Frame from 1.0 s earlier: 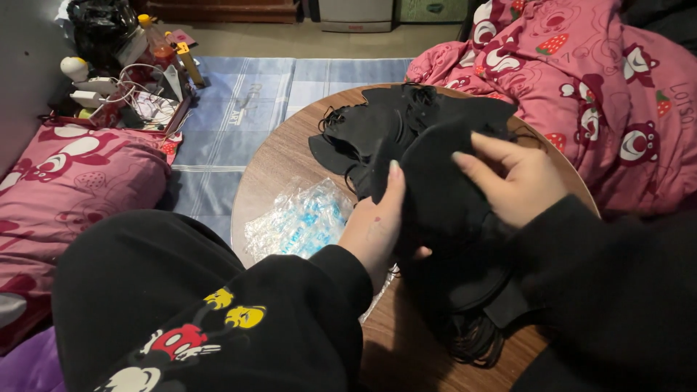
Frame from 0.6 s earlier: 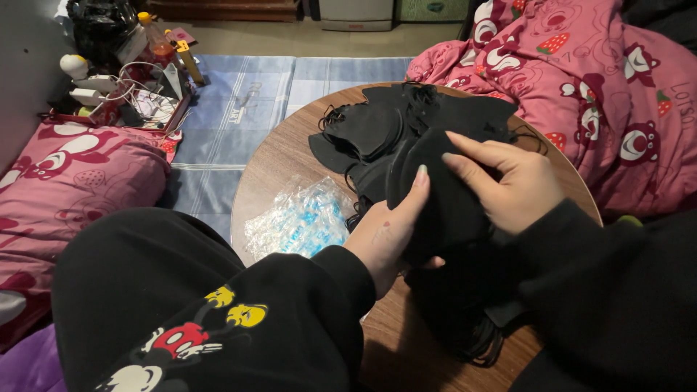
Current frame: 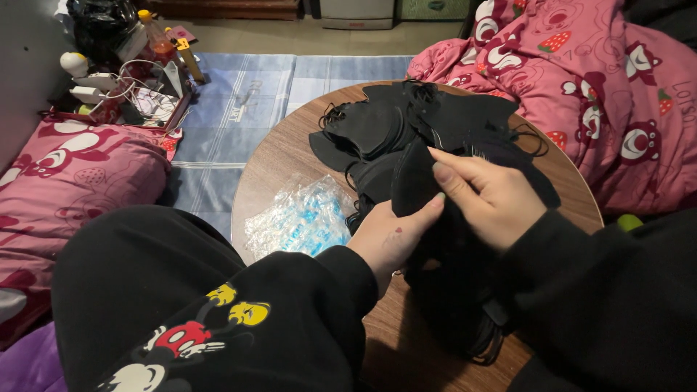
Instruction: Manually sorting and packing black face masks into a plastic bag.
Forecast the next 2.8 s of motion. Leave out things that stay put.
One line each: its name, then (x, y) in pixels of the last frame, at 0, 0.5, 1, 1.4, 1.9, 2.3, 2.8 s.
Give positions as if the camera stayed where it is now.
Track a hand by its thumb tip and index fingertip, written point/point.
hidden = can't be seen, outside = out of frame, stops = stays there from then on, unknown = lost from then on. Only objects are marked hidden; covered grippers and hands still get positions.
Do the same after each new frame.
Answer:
left hand: (453, 197)/(438, 216) (438, 204)/(431, 236) (428, 219)/(419, 243) (442, 229)/(431, 248) (431, 218)/(422, 243) (427, 220)/(420, 241) (425, 229)/(423, 242)
right hand: (442, 170)/(430, 151) (423, 196)/(408, 162) (418, 203)/(403, 172) (423, 193)/(412, 176) (423, 197)/(409, 169) (420, 206)/(408, 179) (420, 208)/(408, 180)

